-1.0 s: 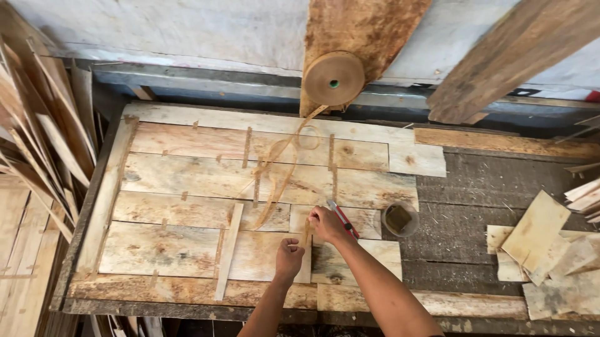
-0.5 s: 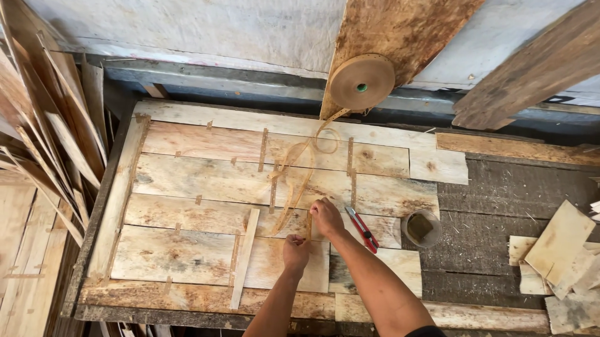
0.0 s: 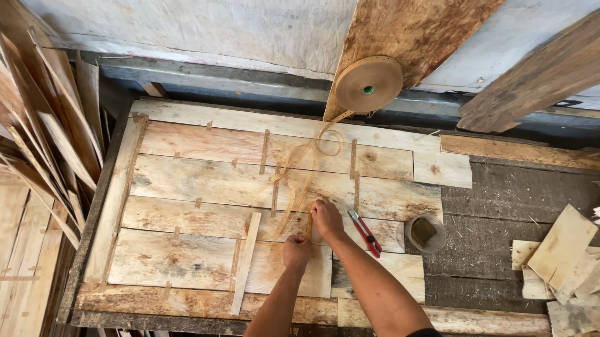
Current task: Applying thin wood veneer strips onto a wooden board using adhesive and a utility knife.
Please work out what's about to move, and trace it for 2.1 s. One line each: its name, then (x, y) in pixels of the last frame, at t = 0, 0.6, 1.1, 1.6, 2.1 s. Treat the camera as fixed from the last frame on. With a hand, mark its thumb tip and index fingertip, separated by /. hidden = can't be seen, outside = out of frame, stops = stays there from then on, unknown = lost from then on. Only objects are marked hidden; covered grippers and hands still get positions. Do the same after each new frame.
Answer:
left hand: (307, 241)/(304, 242) (307, 241)/(303, 241) (307, 241)/(301, 242) (306, 238)/(306, 234) (309, 238)/(309, 215)

